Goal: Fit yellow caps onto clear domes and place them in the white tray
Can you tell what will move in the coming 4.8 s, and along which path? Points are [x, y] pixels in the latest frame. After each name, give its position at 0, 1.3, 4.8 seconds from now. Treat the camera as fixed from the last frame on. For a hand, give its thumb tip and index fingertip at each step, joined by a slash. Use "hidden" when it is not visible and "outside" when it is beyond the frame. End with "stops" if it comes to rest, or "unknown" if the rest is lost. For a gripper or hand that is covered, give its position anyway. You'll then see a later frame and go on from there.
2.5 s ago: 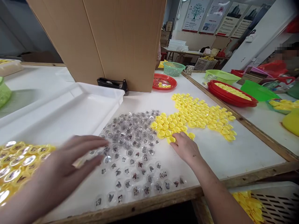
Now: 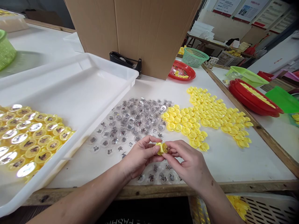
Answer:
right hand: [168, 152]/[164, 147] [165, 153]/[167, 147] [161, 157]/[163, 159]

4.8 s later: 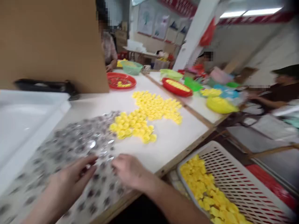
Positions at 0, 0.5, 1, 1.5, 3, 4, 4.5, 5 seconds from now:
yellow plastic cap: hidden hidden hidden [146, 140] [111, 166] [99, 167] [101, 168] [102, 171]
clear dome with printed picture: hidden hidden hidden [154, 146] [116, 164] [102, 166] [103, 168] [105, 169]
right hand: [112, 172]/[113, 173] [134, 167]/[130, 165] [136, 163]/[134, 160] [156, 146]/[156, 144] [120, 161]/[119, 158] [102, 172]/[106, 161] [102, 174]/[102, 167] [106, 174]/[101, 168]

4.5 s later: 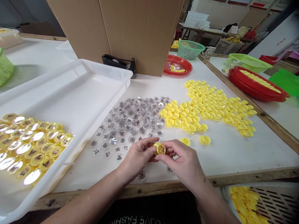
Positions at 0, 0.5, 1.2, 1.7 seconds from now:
left hand: [161, 146]/[158, 140] [161, 148]/[158, 145] [157, 149]/[158, 144] [152, 151]/[158, 147]

